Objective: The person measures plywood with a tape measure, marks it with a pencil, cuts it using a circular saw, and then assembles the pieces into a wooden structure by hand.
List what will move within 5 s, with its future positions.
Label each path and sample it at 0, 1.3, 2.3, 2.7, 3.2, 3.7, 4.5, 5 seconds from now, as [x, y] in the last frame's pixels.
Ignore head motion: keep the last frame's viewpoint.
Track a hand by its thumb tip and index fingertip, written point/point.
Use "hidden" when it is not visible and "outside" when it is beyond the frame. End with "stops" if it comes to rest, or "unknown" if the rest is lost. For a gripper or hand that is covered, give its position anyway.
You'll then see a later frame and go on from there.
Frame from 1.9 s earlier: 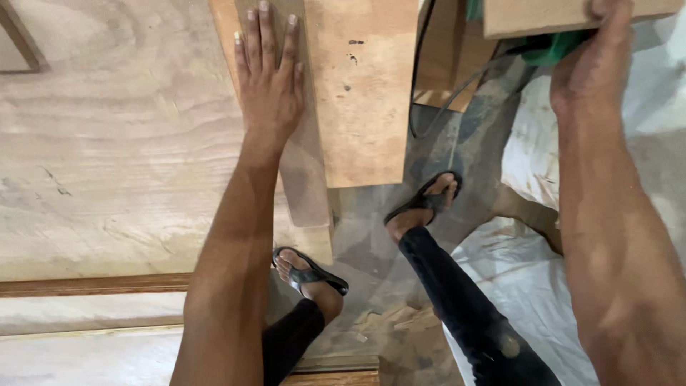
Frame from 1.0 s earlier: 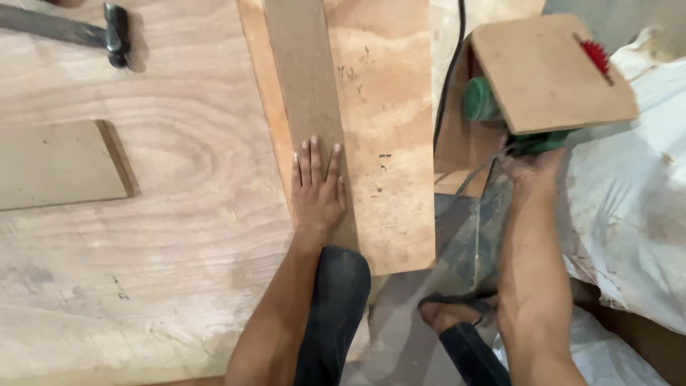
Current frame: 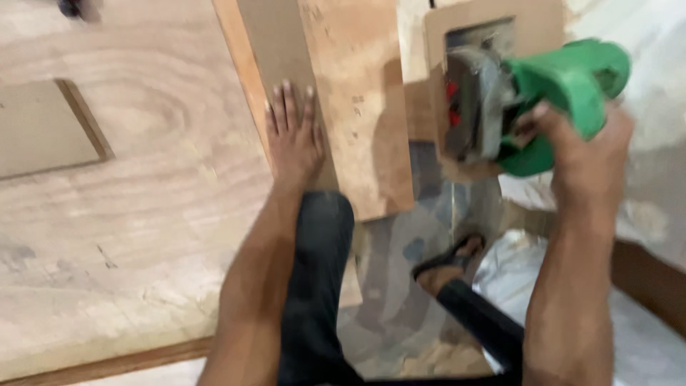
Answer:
green circular saw with wooden base plate: [520, 99] [395, 235] [383, 119] [382, 108] [378, 109] [373, 65] [395, 210] [398, 210]
left hand: [318, 125]/[308, 89] [320, 178]/[313, 112] [317, 170]/[311, 113] [317, 164]/[312, 105] [300, 110]/[285, 7] stops
right hand: [536, 112]/[538, 101] [393, 280]/[400, 276] [373, 154]/[382, 153] [371, 140]/[381, 139] [367, 128]/[378, 135] [359, 79]/[366, 85] [390, 242]/[396, 236] [397, 241]/[405, 238]

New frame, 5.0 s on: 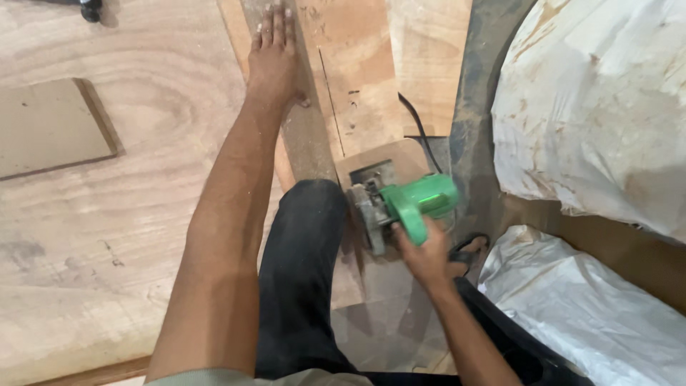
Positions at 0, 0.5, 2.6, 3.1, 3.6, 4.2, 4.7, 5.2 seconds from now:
green circular saw with wooden base plate: [399, 206] [471, 134] hidden [460, 28] stops
long narrow brown MDF strip: [268, 11] [268, 11] [318, 137] [280, 16] outside outside outside outside
left hand: [304, 106]/[288, 13] [307, 97]/[295, 61] [307, 94]/[304, 81] [308, 89]/[300, 56] outside outside stops
right hand: [397, 226]/[405, 223] [483, 95]/[481, 101] [346, 228]/[350, 219] [354, 218]/[359, 213] outside outside outside outside

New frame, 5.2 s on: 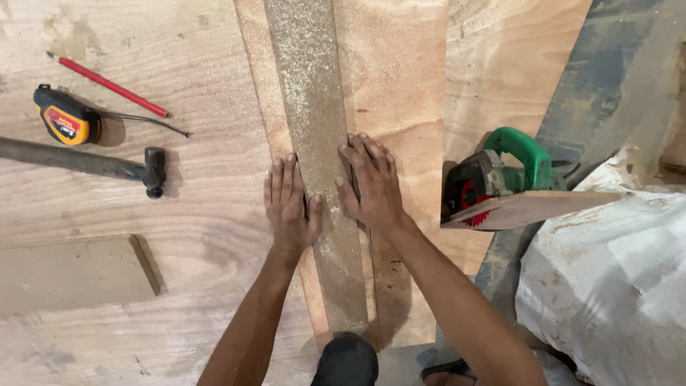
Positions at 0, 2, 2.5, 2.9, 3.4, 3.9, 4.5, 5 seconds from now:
green circular saw with wooden base plate: [504, 182] [514, 385] [426, 383] [420, 377] [418, 379] [418, 373] [419, 340] [417, 323]
long narrow brown MDF strip: [318, 129] [324, 170] stops
right hand: [341, 180]/[345, 146] outside outside outside outside outside outside [414, 375]/[420, 373]

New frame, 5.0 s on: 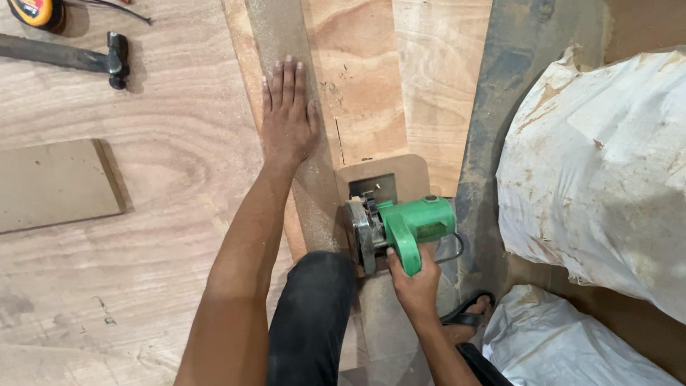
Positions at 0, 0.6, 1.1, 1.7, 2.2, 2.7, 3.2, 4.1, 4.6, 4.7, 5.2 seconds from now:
green circular saw with wooden base plate: [394, 223] [392, 207] [395, 203] [393, 202] [392, 202] [396, 219] [402, 273] [398, 250] [397, 223] [395, 215] [391, 194]
left hand: [312, 101]/[298, 63] [313, 102]/[299, 63] [320, 72]/[280, 31] [311, 46]/[268, 6] [310, 41]/[266, 4] [313, 79]/[305, 40] stops
right hand: [390, 250]/[398, 251] [386, 231]/[396, 228] [388, 228]/[398, 224] [388, 229]/[396, 225] [388, 229]/[397, 224] [392, 250]/[399, 248] [400, 307]/[407, 301] [395, 279]/[402, 281] [391, 251]/[400, 253] [390, 245]/[399, 243] [386, 220]/[393, 220]

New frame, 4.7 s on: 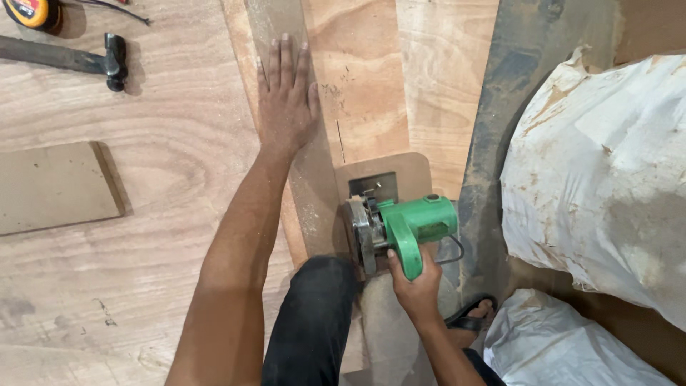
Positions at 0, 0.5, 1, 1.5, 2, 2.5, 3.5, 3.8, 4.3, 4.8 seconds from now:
green circular saw with wooden base plate: [397, 222] [393, 202] [390, 176] [388, 163] [386, 137] [382, 118] [375, 90] [375, 87] [376, 77] [373, 57]
right hand: [391, 253]/[401, 250] [387, 228]/[394, 228] [382, 198]/[390, 200] [379, 186]/[388, 189] [376, 157]/[385, 161] [372, 133]/[380, 134] [367, 98]/[374, 103] [367, 94]/[374, 100] [368, 92]/[375, 97] [367, 85]/[382, 75]

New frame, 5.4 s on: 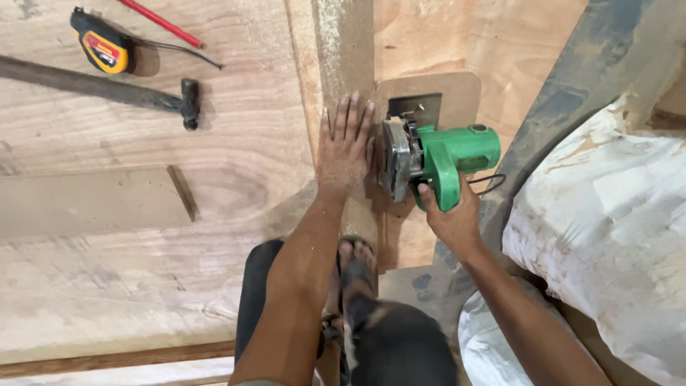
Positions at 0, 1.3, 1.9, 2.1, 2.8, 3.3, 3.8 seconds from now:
green circular saw with wooden base plate: [434, 152] [438, 152] [442, 125] [442, 97] outside outside outside
left hand: [372, 141]/[368, 104] [366, 2]/outside outside outside outside outside outside
right hand: [421, 188]/[437, 178] [425, 183]/[429, 186] [431, 153]/[432, 154] [432, 127]/[434, 130] outside outside outside

